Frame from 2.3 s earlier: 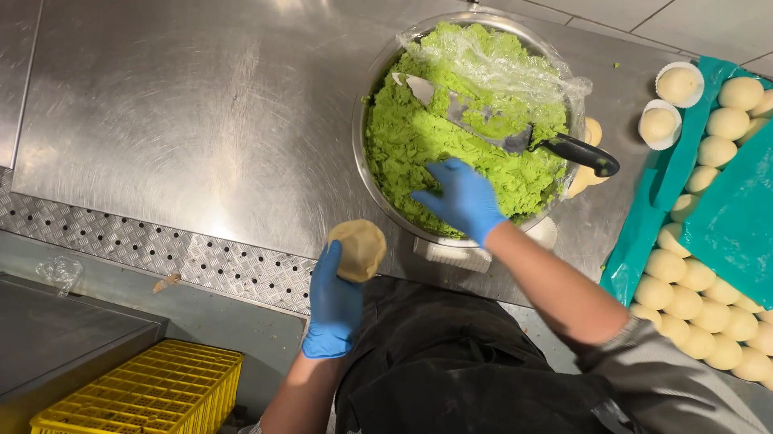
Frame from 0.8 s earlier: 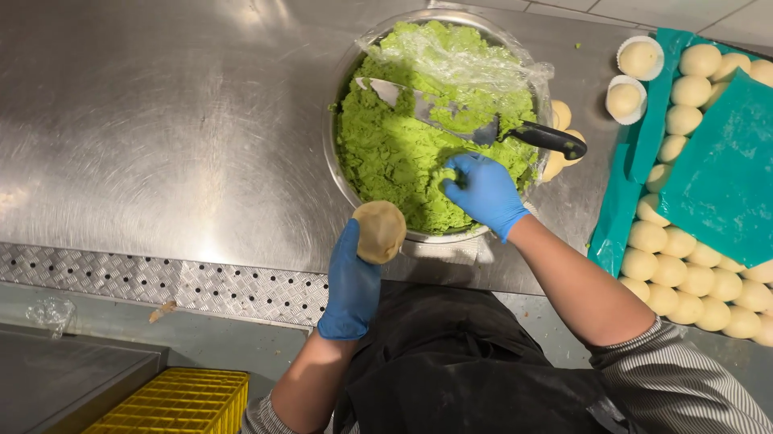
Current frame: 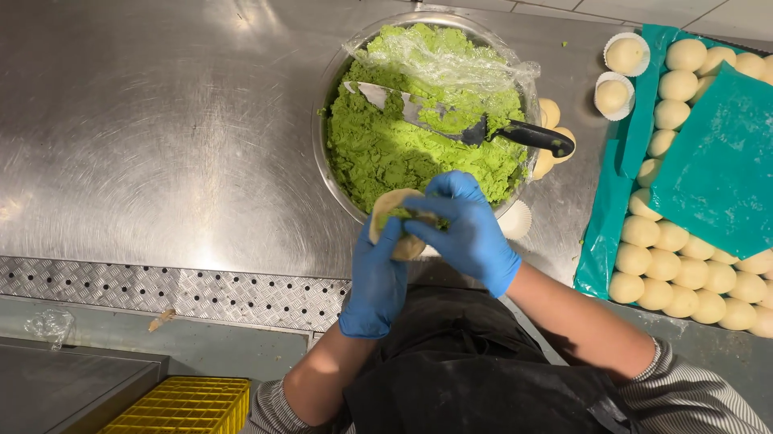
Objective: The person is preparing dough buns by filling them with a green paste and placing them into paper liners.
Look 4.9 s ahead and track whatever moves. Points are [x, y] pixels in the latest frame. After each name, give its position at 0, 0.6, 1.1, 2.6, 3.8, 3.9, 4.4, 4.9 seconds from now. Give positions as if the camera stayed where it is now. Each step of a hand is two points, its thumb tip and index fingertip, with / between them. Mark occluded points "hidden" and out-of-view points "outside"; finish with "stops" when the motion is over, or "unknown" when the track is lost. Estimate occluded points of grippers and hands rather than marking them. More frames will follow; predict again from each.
dough bun with green filling: [396, 222] [351, 239] [364, 233] [340, 215] [434, 188] [426, 191] [433, 214] [533, 233]
left hand: [386, 216]/[400, 200] [321, 239]/[340, 220] [330, 229]/[356, 213] [320, 210]/[332, 194] [443, 192]/[450, 163] [432, 192]/[437, 165] [428, 217]/[441, 188] [533, 242]/[541, 213]
right hand: [416, 220]/[413, 196] [433, 196]/[432, 179] [443, 190]/[441, 172] [406, 191]/[400, 167] [459, 206]/[455, 185] [471, 201]/[470, 178] [480, 231]/[474, 204] [572, 237]/[577, 228]

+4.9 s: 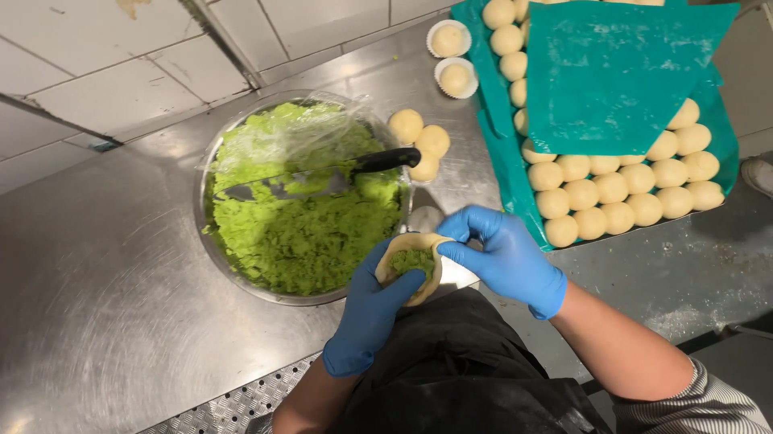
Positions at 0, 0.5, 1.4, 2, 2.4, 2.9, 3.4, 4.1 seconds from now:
dough bun with green filling: [412, 266] [558, 246] [622, 224] [658, 218] [669, 236] [651, 219] [661, 232] [668, 226]
left hand: [415, 275]/[414, 241] [578, 245]/[581, 220] [637, 216]/[624, 190] [676, 209]/[671, 185] [676, 229]/[675, 215] [651, 213]/[654, 192] [663, 232]/[661, 212] [667, 223]/[677, 211]
right hand: [443, 254]/[443, 243] [575, 236]/[574, 223] [650, 225]/[647, 214] [676, 215]/[678, 202] [689, 240]/[672, 213] [677, 230]/[671, 208] [685, 252]/[682, 228] [682, 254]/[681, 227]

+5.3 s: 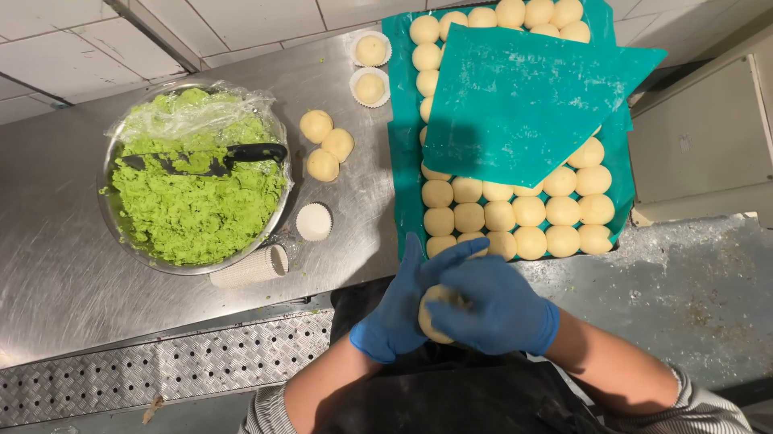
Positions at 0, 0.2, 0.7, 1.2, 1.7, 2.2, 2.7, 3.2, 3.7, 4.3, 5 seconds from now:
dough bun with green filling: [440, 313] [440, 307] [448, 290] [453, 276] [445, 280] [455, 285] [543, 255] [550, 252] [596, 260] [480, 273] [460, 242]
white paper liner: [314, 222] [314, 222] [314, 222] [314, 222] [314, 222] [314, 222] [314, 222] [305, 225] [345, 200] [471, 262] [433, 234]
left hand: [408, 232]/[486, 241] [401, 233]/[477, 235] [434, 258]/[477, 231] [459, 244]/[490, 218] [421, 224]/[483, 219] [427, 226]/[507, 239] [353, 228]/[340, 222] [319, 231]/[314, 228] [355, 224]/[348, 215] [452, 275]/[460, 266] [428, 230]/[442, 209]
right hand: [438, 323]/[443, 311] [442, 322]/[456, 306] [442, 312]/[466, 300] [454, 291]/[472, 282] [446, 285]/[465, 270] [448, 316]/[466, 288] [571, 206]/[553, 236] [568, 209]/[553, 224] [643, 217]/[586, 219] [476, 257]/[465, 246] [490, 224]/[459, 212]

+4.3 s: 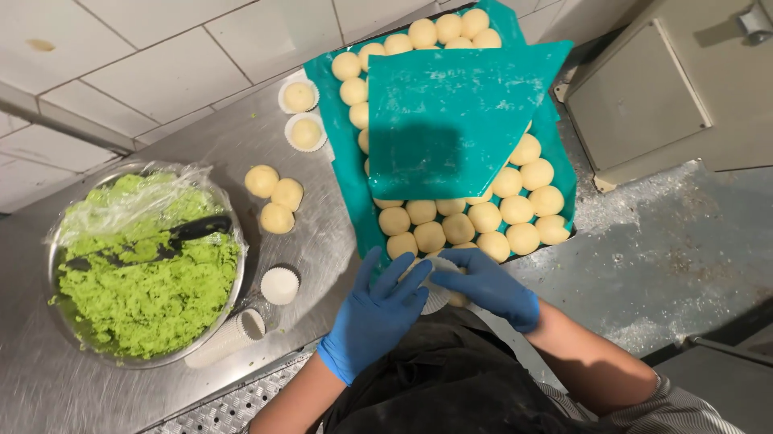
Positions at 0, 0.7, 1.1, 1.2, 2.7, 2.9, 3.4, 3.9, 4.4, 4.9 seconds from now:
dough bun with green filling: [449, 287] [419, 266] [396, 251] [394, 252] [255, 231] [248, 147] [258, 119] stops
dough bun with green filling: [287, 194] [287, 194] [287, 194] [287, 194] [287, 194] [287, 194] [287, 194] [305, 212] [364, 276] [411, 281]
white paper liner: [431, 285] [391, 263] [388, 257] [388, 259] [245, 232] [243, 147] [257, 120] stops
left hand: [415, 303]/[420, 292] [386, 261]/[395, 237] [368, 253]/[400, 238] [359, 255]/[392, 237] [212, 256]/[213, 235] [208, 308]/[195, 276] [203, 349]/[204, 320] [297, 249]/[271, 217] [340, 285]/[341, 254] [388, 288]/[391, 262]
right hand: [436, 278]/[426, 268] [434, 248]/[406, 240] [399, 290]/[390, 253] [400, 299]/[381, 273] [241, 230]/[236, 205] [232, 146]/[237, 133] [260, 172]/[272, 167] [288, 207]/[295, 202] [370, 259]/[352, 246] [417, 280]/[411, 255]

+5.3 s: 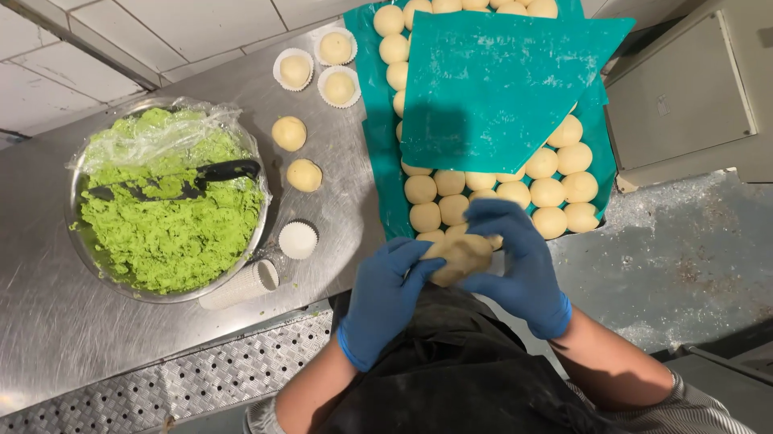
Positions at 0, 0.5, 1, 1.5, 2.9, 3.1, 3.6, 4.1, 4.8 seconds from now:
dough bun with green filling: [459, 257] [465, 267] [469, 279] [470, 274] [378, 305] [294, 328] [108, 366] [100, 343] [101, 337]
black-handled kitchen knife: [176, 186] [176, 186] [176, 186] [176, 186] [176, 186] [176, 186] [184, 195] [243, 167] [238, 170]
left hand: [436, 266]/[435, 251] [443, 270]/[441, 255] [453, 279]/[451, 264] [451, 285]/[442, 258] [399, 313]/[389, 295] [330, 332]/[317, 287] [127, 366]/[166, 330] [113, 349]/[153, 317] [142, 337]/[163, 310]
right hand: [464, 270]/[469, 234] [468, 279]/[473, 232] [469, 287]/[467, 267] [479, 270]/[478, 258] [413, 293]/[401, 273] [353, 298]/[349, 288] [219, 203]/[229, 173] [262, 193]/[247, 158] [265, 168]/[250, 140]

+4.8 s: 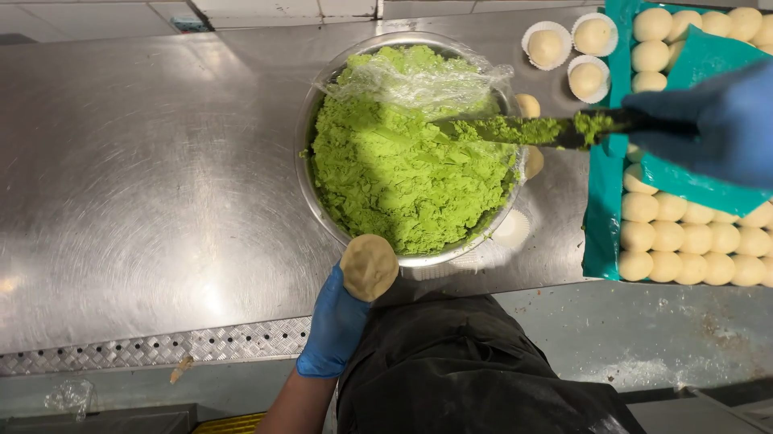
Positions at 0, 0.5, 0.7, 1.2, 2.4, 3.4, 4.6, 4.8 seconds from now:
dough bun with green filling: [368, 266] [370, 262] [363, 261] [342, 277] [389, 232] [375, 238] [410, 241] [425, 245]
black-handled kitchen knife: [580, 129] [490, 188] [505, 183] [447, 209] [439, 198] stops
left hand: [353, 276]/[362, 253] [349, 269]/[367, 249] [343, 273]/[359, 252] [300, 290]/[331, 263] [368, 236]/[384, 198] [379, 232]/[381, 207] [403, 249]/[398, 203] [425, 256]/[415, 208]
right hand: [631, 135]/[615, 101] [573, 215]/[529, 185] [595, 230]/[554, 198] [510, 219]/[500, 198] [414, 240]/[393, 212] [409, 251]/[390, 231] [432, 261]/[420, 204] [490, 248]/[487, 203]

